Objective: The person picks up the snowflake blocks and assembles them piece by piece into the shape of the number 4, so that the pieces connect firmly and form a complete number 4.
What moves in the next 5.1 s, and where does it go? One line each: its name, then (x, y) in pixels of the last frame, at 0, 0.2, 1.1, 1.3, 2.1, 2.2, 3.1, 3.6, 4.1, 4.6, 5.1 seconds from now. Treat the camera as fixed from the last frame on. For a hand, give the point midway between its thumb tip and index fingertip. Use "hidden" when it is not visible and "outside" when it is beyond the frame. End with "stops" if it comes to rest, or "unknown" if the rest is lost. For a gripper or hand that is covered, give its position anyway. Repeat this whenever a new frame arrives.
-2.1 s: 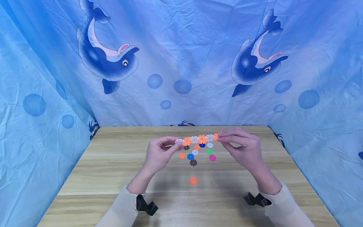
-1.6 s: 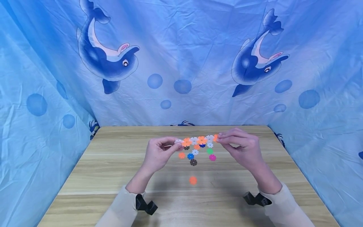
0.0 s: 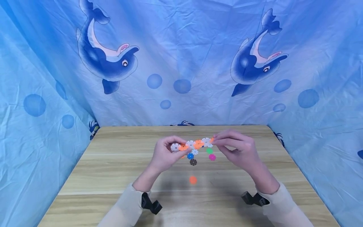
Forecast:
orange and white snowflake block assembly: (194, 144) (192, 147) (191, 150) (192, 150) (199, 141) (199, 141) (198, 135) stops
left hand: (186, 149) (189, 150) (192, 151) (193, 151) (186, 148) (185, 147) (179, 144) stops
right hand: (212, 145) (210, 148) (208, 152) (208, 153) (214, 138) (214, 138) (214, 130) (211, 136) (208, 140) (206, 144) (210, 149)

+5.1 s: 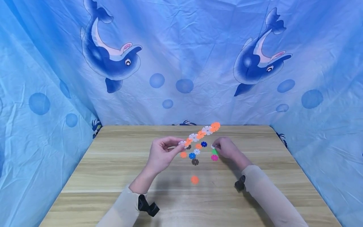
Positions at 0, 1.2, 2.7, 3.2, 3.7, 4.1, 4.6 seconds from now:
orange and white snowflake block assembly: (200, 134) (203, 135) (203, 136) (204, 136) (206, 138) stops
white snowflake block: (213, 146) (226, 127) stops
left hand: (181, 145) (183, 145) (183, 145) (185, 146) (188, 147) (187, 147) (189, 150)
right hand: (212, 148) (223, 127) (226, 124) (226, 123) (227, 125) (225, 125) (224, 125)

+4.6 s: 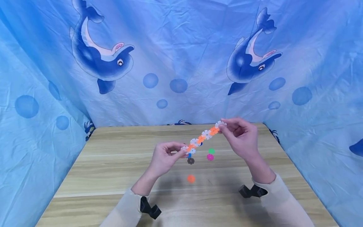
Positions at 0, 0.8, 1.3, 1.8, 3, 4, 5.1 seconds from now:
orange and white snowflake block assembly: (201, 139) (195, 145) (194, 144) (203, 132) (191, 125) stops
white snowflake block: (220, 125) (213, 131) (212, 132) (224, 119) (209, 108) stops
left hand: (184, 150) (196, 145) (195, 145) (191, 145) (176, 139) stops
right hand: (218, 124) (210, 131) (210, 131) (222, 117) (199, 142) (187, 166) (186, 176)

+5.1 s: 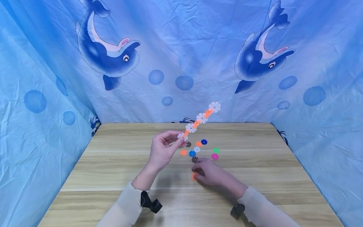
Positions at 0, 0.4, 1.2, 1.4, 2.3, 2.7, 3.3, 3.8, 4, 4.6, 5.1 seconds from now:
orange and white snowflake block assembly: (196, 123) (198, 124) (204, 127) (207, 128) (210, 130) (210, 131) (204, 125) stops
white snowflake block: (215, 107) (217, 108) (226, 113) (230, 116) (233, 117) (233, 118) (226, 110) stops
orange snowflake block: (195, 177) (199, 172) (202, 142) (201, 143) (199, 141) (197, 141) (193, 136) stops
left hand: (180, 138) (182, 138) (185, 139) (187, 141) (190, 142) (189, 143) (183, 138) stops
right hand: (190, 176) (193, 176) (200, 145) (199, 145) (197, 146) (196, 147) (208, 137) (204, 140) (201, 142) (193, 149) (192, 152)

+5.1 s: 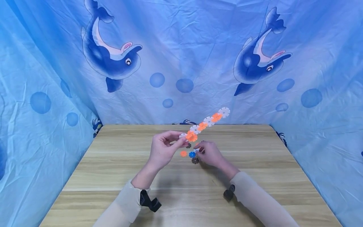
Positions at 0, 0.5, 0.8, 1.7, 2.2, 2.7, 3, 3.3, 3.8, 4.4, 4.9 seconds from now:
white snowflake block: (196, 151) (197, 152) (199, 153) (203, 156) (202, 154) (203, 137) (205, 137) (204, 138) stops
right hand: (192, 152) (192, 154) (193, 156) (198, 159) (197, 155) (200, 138) (204, 137) (204, 139) (202, 142) (204, 139) (212, 136)

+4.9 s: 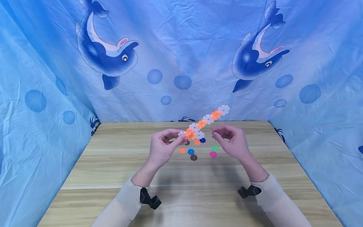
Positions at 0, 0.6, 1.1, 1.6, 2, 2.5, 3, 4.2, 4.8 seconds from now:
orange snowflake block: (197, 143) (197, 143) (197, 143) (197, 143) (196, 144) (199, 146) (200, 148) (211, 131) (209, 137)
right hand: (211, 134) (212, 139) (205, 144) (197, 146) (191, 146) (193, 149) (195, 151) (206, 132) (209, 140)

